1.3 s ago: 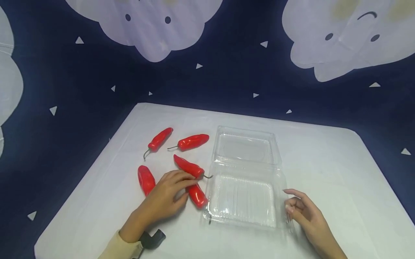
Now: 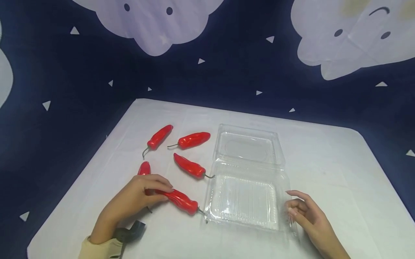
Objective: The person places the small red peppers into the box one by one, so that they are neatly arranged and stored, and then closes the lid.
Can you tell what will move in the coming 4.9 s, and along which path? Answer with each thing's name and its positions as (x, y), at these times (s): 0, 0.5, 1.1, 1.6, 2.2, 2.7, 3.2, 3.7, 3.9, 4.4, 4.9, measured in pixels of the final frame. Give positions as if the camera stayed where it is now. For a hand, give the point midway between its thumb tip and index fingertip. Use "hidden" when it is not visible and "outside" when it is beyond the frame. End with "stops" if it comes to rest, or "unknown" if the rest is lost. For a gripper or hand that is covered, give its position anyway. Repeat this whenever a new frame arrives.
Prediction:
red chili pepper: (178, 199) (170, 187) (198, 165) (246, 177) (249, 182) (248, 181) (249, 193) (248, 185) stops
red chili pepper: (144, 171) (144, 171) (144, 171) (144, 171) (144, 171) (144, 171) (144, 171) (144, 171) (144, 171) (144, 171) (148, 180)
left hand: (171, 197) (160, 182) (185, 162) (235, 172) (241, 180) (241, 181) (243, 181) (236, 180) (198, 169) (142, 177) (152, 185)

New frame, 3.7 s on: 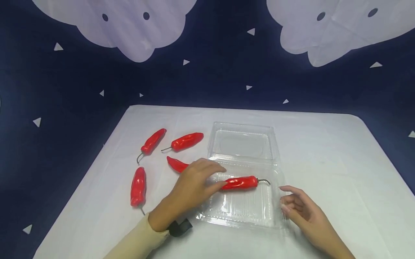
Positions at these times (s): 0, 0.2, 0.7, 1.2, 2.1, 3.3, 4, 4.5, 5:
red chili pepper: (138, 187) (138, 187) (138, 187) (139, 185) (133, 179) (175, 165) (229, 173) (244, 186) (242, 192)
left hand: (224, 179) (186, 171) (133, 183) (146, 190) (130, 186) (162, 170) (212, 177) (231, 188) (235, 197)

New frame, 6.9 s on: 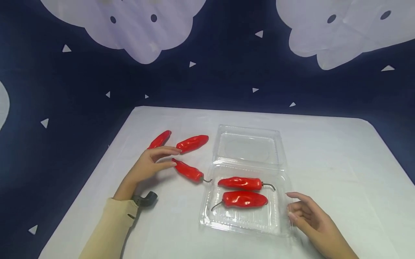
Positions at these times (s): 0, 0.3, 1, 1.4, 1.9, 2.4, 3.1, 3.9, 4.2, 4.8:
red chili pepper: (188, 171) (187, 170) (187, 171) (185, 167) (178, 154) (195, 159) (233, 183) (246, 210) (245, 210) (242, 213)
left hand: (179, 159) (180, 164) (178, 167) (173, 165) (164, 156) (180, 159) (213, 180) (236, 213) (234, 210) (230, 201)

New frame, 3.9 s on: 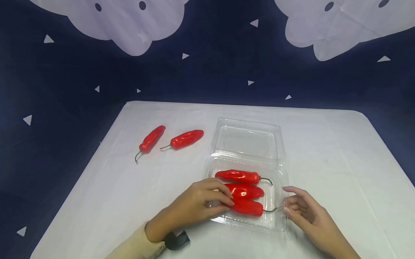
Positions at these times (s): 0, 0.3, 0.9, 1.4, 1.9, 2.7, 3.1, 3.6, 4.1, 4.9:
red chili pepper: (187, 139) (187, 139) (187, 139) (187, 139) (187, 139) (187, 139) (187, 139) (190, 140) (189, 134) (206, 141)
left hand: (232, 209) (230, 206) (225, 198) (204, 166) (188, 147) (182, 141) (181, 144) (182, 145) (180, 141) (192, 147)

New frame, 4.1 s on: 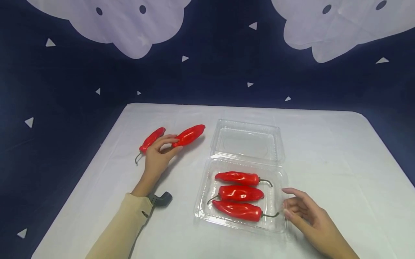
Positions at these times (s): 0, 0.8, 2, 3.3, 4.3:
red chili pepper: (189, 136) (206, 142) (239, 175) (248, 187) (249, 185)
left hand: (180, 143) (192, 149) (224, 179) (236, 188) (199, 150)

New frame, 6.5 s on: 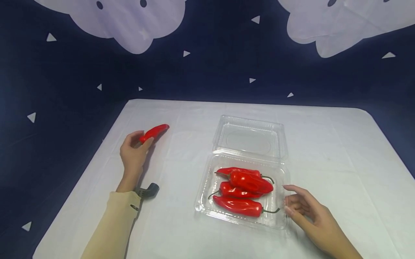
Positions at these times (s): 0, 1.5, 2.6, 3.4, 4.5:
red chili pepper: (154, 133) (183, 132) (213, 149) (233, 176) (243, 197)
left hand: (146, 135) (172, 136) (199, 152) (219, 177) (234, 199)

